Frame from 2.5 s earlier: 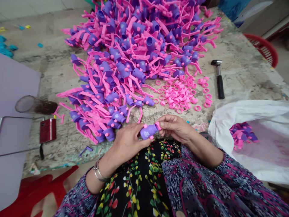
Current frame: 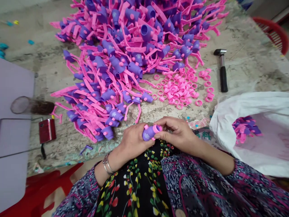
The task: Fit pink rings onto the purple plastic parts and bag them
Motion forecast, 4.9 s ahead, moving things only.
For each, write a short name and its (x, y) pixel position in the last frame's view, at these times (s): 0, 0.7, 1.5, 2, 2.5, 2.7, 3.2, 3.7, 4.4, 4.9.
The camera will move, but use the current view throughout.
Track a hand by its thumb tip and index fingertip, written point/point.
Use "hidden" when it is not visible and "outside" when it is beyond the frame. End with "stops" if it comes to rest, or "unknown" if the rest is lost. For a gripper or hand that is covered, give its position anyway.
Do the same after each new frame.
purple plastic part with pink arms: (149, 133) (160, 138) (151, 134) (154, 122) (144, 131) (146, 129) (156, 134) (155, 128) (150, 124) (139, 118)
pink ring: (158, 128) (165, 134) (159, 131) (165, 123) (152, 134) (153, 130) (162, 136) (160, 129) (154, 122) (141, 114)
left hand: (151, 138)/(146, 136) (159, 143)/(157, 137) (153, 140)/(148, 136) (143, 132)/(143, 127) (139, 124)/(148, 118) (144, 117)/(149, 133) (151, 121)/(152, 133) (150, 118)/(152, 126) (145, 112)/(149, 129) (132, 106)/(144, 123)
right hand: (154, 135)/(153, 130) (155, 112)/(148, 125) (166, 122)/(158, 122) (158, 127)/(157, 119) (149, 139)/(145, 130) (155, 129)/(145, 122) (154, 110)/(145, 114) (155, 105)/(147, 107) (185, 94)/(183, 93) (220, 87)/(228, 82)

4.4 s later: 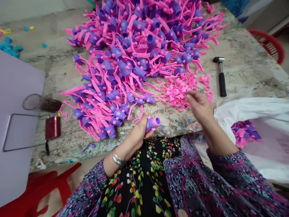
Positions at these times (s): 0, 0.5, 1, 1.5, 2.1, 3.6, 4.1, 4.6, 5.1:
purple plastic part with pink arms: (152, 124) (142, 117) (138, 115) (139, 108) (138, 111) hidden hidden hidden hidden
pink ring: (156, 122) (144, 113) (139, 109) (141, 103) (140, 105) hidden hidden hidden hidden
small hammer with black handle: (221, 76) (222, 75) (225, 71) (193, 94) (178, 110) (164, 124) stops
purple plastic part with pink arms: (150, 99) (150, 99) (150, 99) (150, 99) (150, 99) (156, 101) (162, 113) (148, 122) (140, 110)
left hand: (148, 112)/(151, 128) (136, 106)/(147, 122) (135, 106)/(144, 120) (135, 102)/(142, 113) (134, 104)/(142, 116) (148, 101)/(149, 100) (147, 120)/(149, 112) (151, 123)/(154, 129) (146, 112)/(149, 119)
right hand: (186, 97)/(184, 95) (218, 92)/(226, 88) (223, 80)/(230, 77) (194, 122)/(193, 106) (188, 125)/(186, 113) (210, 108)/(207, 108) (165, 116)/(163, 112) (155, 118)/(150, 118) (160, 105)/(157, 101)

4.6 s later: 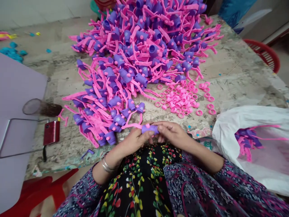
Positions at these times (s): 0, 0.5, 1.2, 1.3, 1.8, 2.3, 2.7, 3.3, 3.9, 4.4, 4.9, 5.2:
purple plastic part with pink arms: (149, 129) (141, 117) (134, 119) (135, 119) (146, 126) (144, 126) (149, 132) (149, 130) (149, 130) (147, 131) (149, 134) (150, 137)
pink ring: hidden hidden (151, 126) (150, 127) (153, 127) (157, 126) (159, 128) (158, 129) (157, 130) (156, 130) (156, 134) (157, 135)
left hand: (153, 131)/(155, 136) (148, 119)/(151, 126) (150, 126)/(147, 119) (151, 126)/(147, 119) (149, 127)/(149, 122) (142, 121)/(148, 134) (148, 129)/(151, 141) (151, 131)/(151, 146) (152, 131)/(148, 143) (148, 132)/(148, 144) (148, 134)/(146, 146) (149, 133)/(149, 146)
right hand: (157, 126)/(152, 125) (161, 111)/(159, 107) (155, 130)/(151, 124) (155, 130)/(150, 125) (152, 127)/(151, 125) (160, 126)/(157, 122) (162, 128)/(159, 124) (160, 128)/(158, 125) (158, 130)/(157, 126) (154, 136)/(154, 128) (154, 139)/(152, 131) (154, 140)/(152, 134)

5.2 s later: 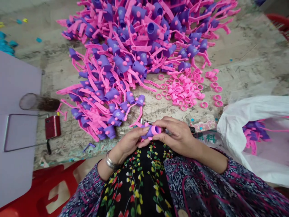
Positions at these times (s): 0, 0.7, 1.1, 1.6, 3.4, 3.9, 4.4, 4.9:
purple plastic part with pink arms: (140, 100) (140, 100) (140, 100) (140, 100) (140, 100) (140, 100) (144, 102) (139, 113)
left hand: (148, 128)/(148, 141) (149, 130)/(148, 143) (150, 130)/(148, 144) (151, 130)/(149, 143) (146, 123)/(150, 136) (158, 123)/(155, 119) (147, 106)/(138, 103) (144, 122)/(138, 113)
right hand: (153, 136)/(151, 129) (154, 141)/(153, 133) (154, 142)/(152, 132) (156, 141)/(153, 131) (167, 106)/(142, 117) unknown

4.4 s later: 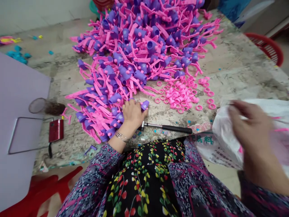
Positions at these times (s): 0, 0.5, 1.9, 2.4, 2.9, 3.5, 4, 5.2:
purple plastic part with pink arms: (144, 105) (140, 114) (149, 122) (148, 125) (147, 126) (147, 125) (147, 128) (148, 125)
left hand: (147, 109)/(139, 107) (144, 122)/(139, 115) (146, 117)/(150, 118) (147, 120)/(148, 128) (145, 124)/(148, 132) (144, 124)/(147, 132) (145, 126)/(148, 135) (148, 124)/(148, 132)
right hand: (215, 107)/(210, 102) (155, 104)/(156, 101) (154, 124)/(152, 120) (155, 128)/(153, 118) (160, 126)/(158, 116) (162, 121)/(158, 118) (164, 127)/(159, 118) (160, 123)/(158, 119)

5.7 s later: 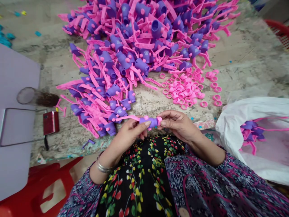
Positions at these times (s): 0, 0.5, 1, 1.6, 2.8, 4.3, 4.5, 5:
purple plastic part with pink arms: (149, 122) (149, 122) (147, 124) (148, 128) (147, 128) (156, 130) stops
pink ring: (159, 121) (159, 121) (157, 123) (156, 127) (155, 128) (166, 134) (166, 134) (163, 132)
left hand: (151, 122)/(148, 131) (151, 122)/(147, 128) (148, 122)/(146, 133) (148, 124)/(146, 137) (147, 126)/(144, 135) (156, 126)/(152, 124) (159, 128)/(152, 122) (156, 121)/(153, 125)
right hand: (161, 123)/(160, 117) (159, 124)/(159, 118) (155, 130)/(154, 121) (154, 134)/(153, 126) (154, 134)/(152, 125) (167, 103)/(142, 115) (162, 107)/(144, 112) (161, 103)/(139, 110)

